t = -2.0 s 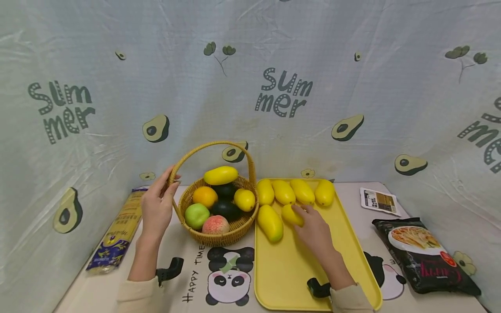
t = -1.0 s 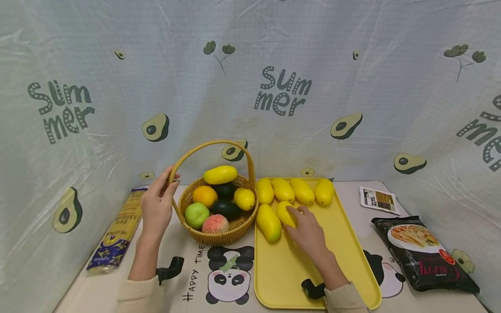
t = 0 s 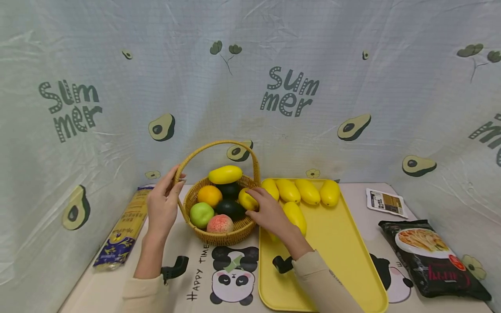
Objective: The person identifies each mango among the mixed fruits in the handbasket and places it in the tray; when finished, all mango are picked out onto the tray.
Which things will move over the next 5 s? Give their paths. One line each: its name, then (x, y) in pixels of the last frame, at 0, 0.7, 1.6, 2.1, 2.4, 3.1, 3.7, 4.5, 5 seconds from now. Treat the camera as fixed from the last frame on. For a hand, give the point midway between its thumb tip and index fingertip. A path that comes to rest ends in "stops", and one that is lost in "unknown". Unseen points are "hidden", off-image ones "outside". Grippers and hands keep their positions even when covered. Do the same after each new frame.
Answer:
yellow mango: (248, 199) (246, 200) (247, 200) (257, 199) (273, 200) (313, 207) (315, 218) stops
right hand: (243, 202) (241, 200) (243, 200) (256, 200) (271, 201) (311, 206) (313, 216) (312, 216) (304, 209)

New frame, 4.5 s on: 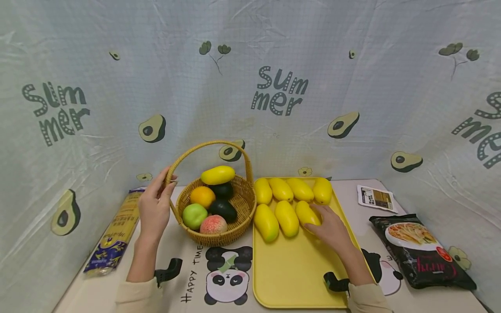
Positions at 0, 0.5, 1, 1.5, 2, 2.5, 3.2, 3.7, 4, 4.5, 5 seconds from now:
yellow mango: (218, 175) (218, 175) (218, 175) (218, 175) (218, 175) (215, 175) (213, 179) (215, 184) (218, 188) (228, 190) (252, 190)
right hand: (304, 214) (296, 208) (264, 200) (237, 187) (220, 174) (214, 173) (213, 179) (216, 182) (219, 187) (228, 190) (252, 191)

